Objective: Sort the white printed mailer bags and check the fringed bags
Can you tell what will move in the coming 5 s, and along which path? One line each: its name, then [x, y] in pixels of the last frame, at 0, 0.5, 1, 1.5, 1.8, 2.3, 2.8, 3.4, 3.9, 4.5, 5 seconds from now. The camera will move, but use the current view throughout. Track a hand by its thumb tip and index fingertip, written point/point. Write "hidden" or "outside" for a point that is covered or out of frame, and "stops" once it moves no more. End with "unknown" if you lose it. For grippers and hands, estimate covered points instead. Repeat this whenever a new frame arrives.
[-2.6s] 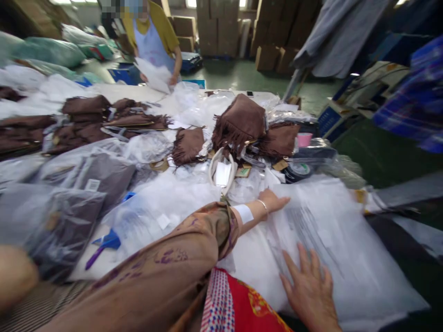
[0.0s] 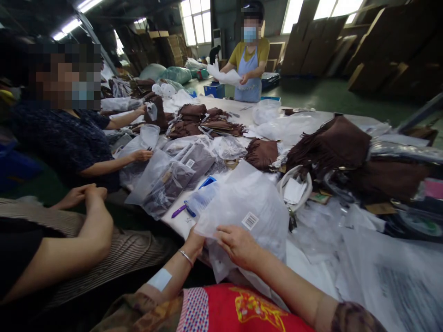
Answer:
white printed mailer bag: [246, 217] [250, 226] [355, 206] [369, 260] [393, 281] outside outside outside outside outside outside
right hand: [220, 242]/[215, 239] [234, 259]/[230, 258] [410, 221]/[403, 220] [410, 255]/[401, 258] outside outside outside outside outside outside outside

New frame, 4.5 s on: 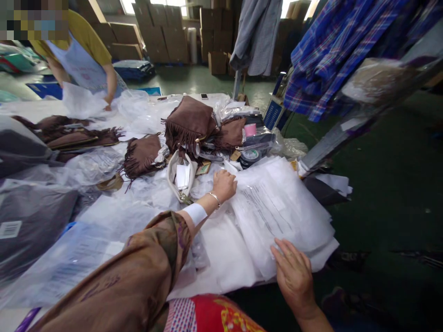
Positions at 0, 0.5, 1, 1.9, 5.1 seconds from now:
white printed mailer bag: [280, 210] [280, 212] [273, 188] stops
white printed mailer bag: [80, 258] [80, 258] [80, 258] [124, 244] [301, 200]
left hand: [237, 183]/[236, 181] [236, 187]/[235, 183] [202, 220]/[203, 210] [76, 270]/[74, 272] [245, 206]/[243, 197]
right hand: [281, 259]/[271, 249] [269, 261]/[258, 252] unknown

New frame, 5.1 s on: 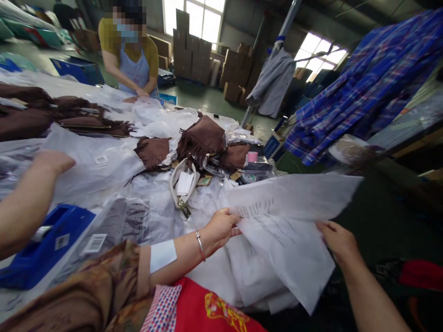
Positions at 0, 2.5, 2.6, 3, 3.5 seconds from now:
white printed mailer bag: [291, 226] [188, 213] [184, 222] [171, 230] [186, 224]
left hand: [243, 222]/[242, 214] [133, 241]/[134, 246] [130, 242]/[129, 247] [106, 244]/[104, 230] [148, 243]/[144, 255]
right hand: [316, 223]/[316, 224] [210, 179]/[200, 182] [218, 180]/[205, 184] [200, 209]/[201, 206] [216, 207]/[213, 206]

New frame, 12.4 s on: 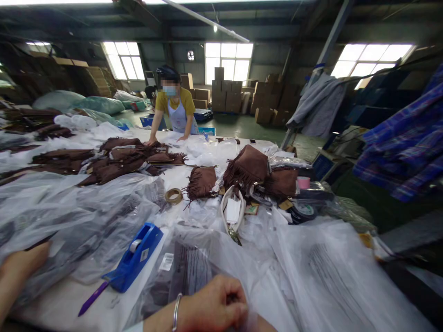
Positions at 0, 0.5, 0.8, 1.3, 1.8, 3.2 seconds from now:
translucent printed mailer bag: [218, 272] [215, 287] [224, 270] [203, 267] [198, 251] hidden
brown fringed bag: hidden hidden hidden [270, 273] [273, 282] hidden
small clear plastic wrap: hidden hidden hidden [260, 255] [262, 262] [311, 207]
left hand: [238, 311]/[239, 313] [188, 261]/[190, 274] [194, 248]/[193, 266] [176, 242]/[177, 253] [262, 282]/[262, 256] [307, 210]/[309, 209]

